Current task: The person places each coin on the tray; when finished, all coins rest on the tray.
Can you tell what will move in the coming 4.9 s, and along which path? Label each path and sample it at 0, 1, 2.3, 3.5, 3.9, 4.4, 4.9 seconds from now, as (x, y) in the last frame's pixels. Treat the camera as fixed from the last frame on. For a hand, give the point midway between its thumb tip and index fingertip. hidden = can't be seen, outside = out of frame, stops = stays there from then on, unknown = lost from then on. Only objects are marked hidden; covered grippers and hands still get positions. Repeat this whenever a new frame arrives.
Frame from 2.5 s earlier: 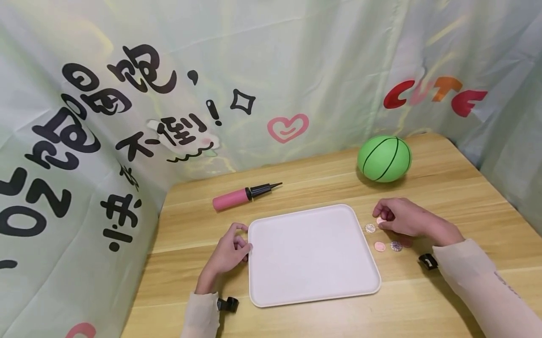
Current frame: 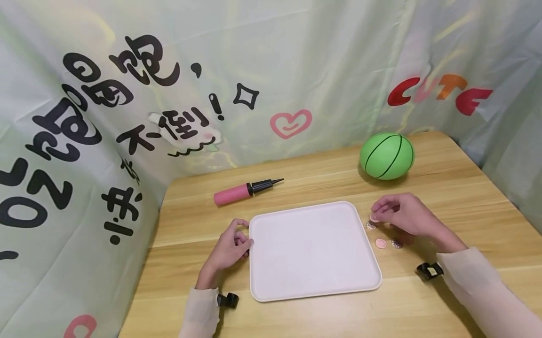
pink coin: (374, 219) (314, 225) (276, 232) stops
right hand: (377, 217) (318, 219) (277, 226) (319, 205) (341, 205) (361, 209) (372, 225)

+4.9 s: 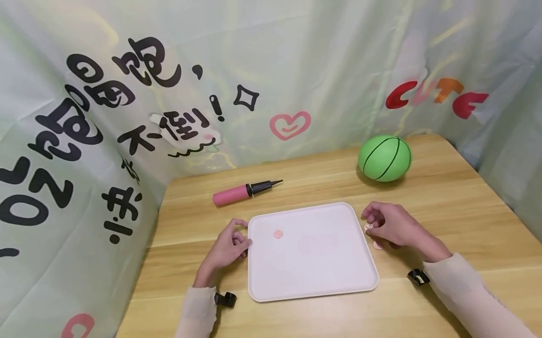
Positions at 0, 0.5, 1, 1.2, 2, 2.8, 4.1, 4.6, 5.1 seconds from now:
white patterned coin: (368, 226) (368, 227) (368, 228) (369, 228) (363, 224) hidden (321, 222) (301, 227) (295, 230)
right hand: (370, 226) (372, 231) (372, 230) (371, 230) (366, 227) (374, 229) (326, 221) (305, 227) (297, 227)

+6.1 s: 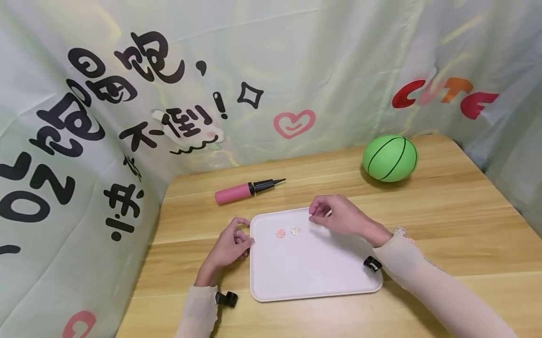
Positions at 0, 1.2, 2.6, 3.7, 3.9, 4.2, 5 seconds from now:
right hand: (316, 220) (371, 213) (402, 230) (400, 231) (400, 231) (403, 235) (397, 230)

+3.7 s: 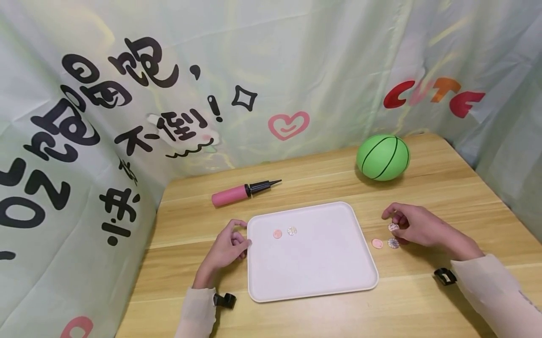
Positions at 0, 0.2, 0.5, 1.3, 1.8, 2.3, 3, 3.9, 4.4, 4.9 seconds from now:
white floral coin: (394, 227) (393, 227) (392, 227) (389, 225) (381, 225) (359, 223) (323, 221) (308, 229) stops
right hand: (394, 228) (394, 228) (397, 232) (391, 228) (385, 227) (363, 224) (327, 220) (310, 225) (313, 220) (334, 215)

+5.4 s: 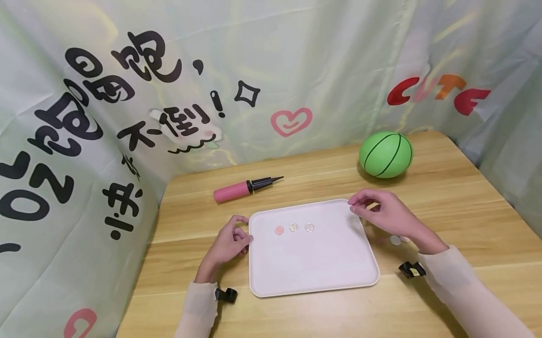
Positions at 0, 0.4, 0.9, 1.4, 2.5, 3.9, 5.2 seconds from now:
pink coin: (405, 237) (405, 237) (405, 237) (405, 237) (404, 236) (362, 232) (288, 234)
right hand: (357, 209) (375, 216) (394, 227) (404, 238) (403, 235) (370, 234) (294, 234)

